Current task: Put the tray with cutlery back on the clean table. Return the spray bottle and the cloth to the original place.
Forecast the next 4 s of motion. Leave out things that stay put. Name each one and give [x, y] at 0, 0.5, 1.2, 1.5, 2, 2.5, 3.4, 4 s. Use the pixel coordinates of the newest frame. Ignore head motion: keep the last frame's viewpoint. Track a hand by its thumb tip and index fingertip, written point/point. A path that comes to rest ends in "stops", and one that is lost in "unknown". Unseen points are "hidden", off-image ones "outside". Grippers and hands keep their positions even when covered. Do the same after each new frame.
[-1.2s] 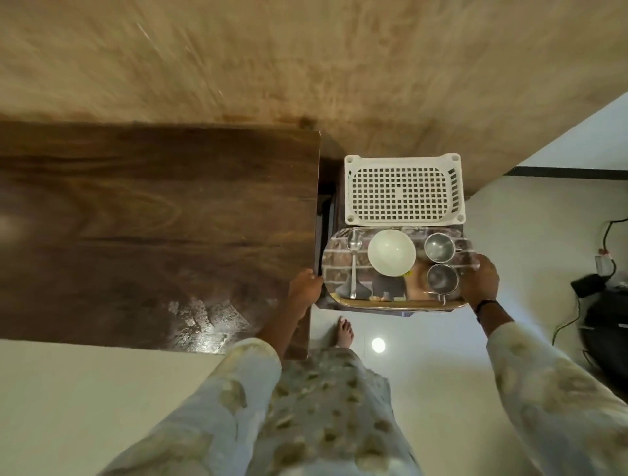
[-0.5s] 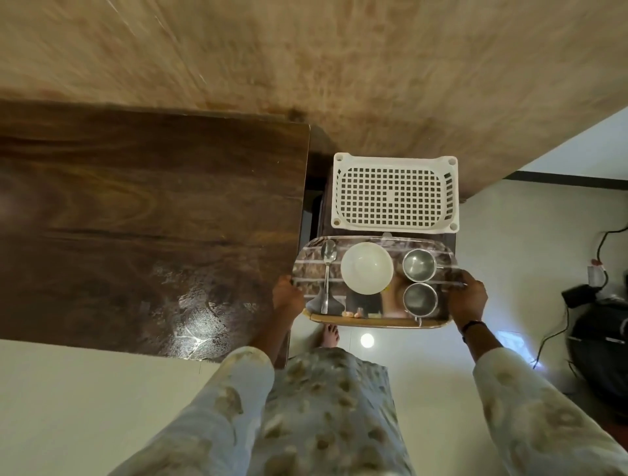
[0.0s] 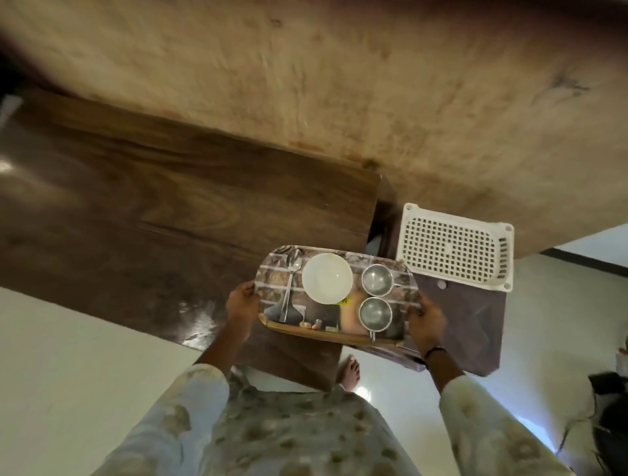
patterned serving tray with dishes: [337, 294] [182, 243] [145, 213] [148, 214] [152, 210] [147, 207] stops
left hand: [257, 299]/[262, 290] [105, 241]/[108, 237] [81, 205]/[83, 203] [87, 206]/[88, 203] [95, 202]/[97, 199] [74, 203]/[80, 208] outside outside
right hand: [412, 303]/[408, 296] [251, 253]/[261, 242] [195, 224]/[205, 219] [198, 226]/[208, 221] [197, 225]/[207, 219] [198, 218]/[205, 217] [55, 241]/[57, 238] outside

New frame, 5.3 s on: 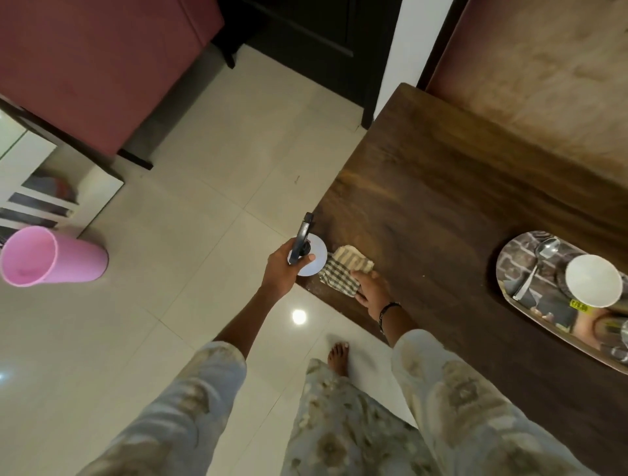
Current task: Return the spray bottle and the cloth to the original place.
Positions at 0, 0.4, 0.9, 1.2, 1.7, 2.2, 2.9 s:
white spray bottle with black trigger: [308, 252] [311, 258] [399, 311] [569, 399] outside outside outside
folded checkered cloth: [345, 270] [350, 274] [487, 335] outside outside outside outside
left hand: [313, 256]/[303, 239] [316, 263]/[305, 246] [427, 331]/[407, 304] outside/[616, 410] outside outside outside
right hand: [349, 273]/[355, 275] [350, 273]/[359, 275] [486, 344]/[485, 336] outside outside outside outside

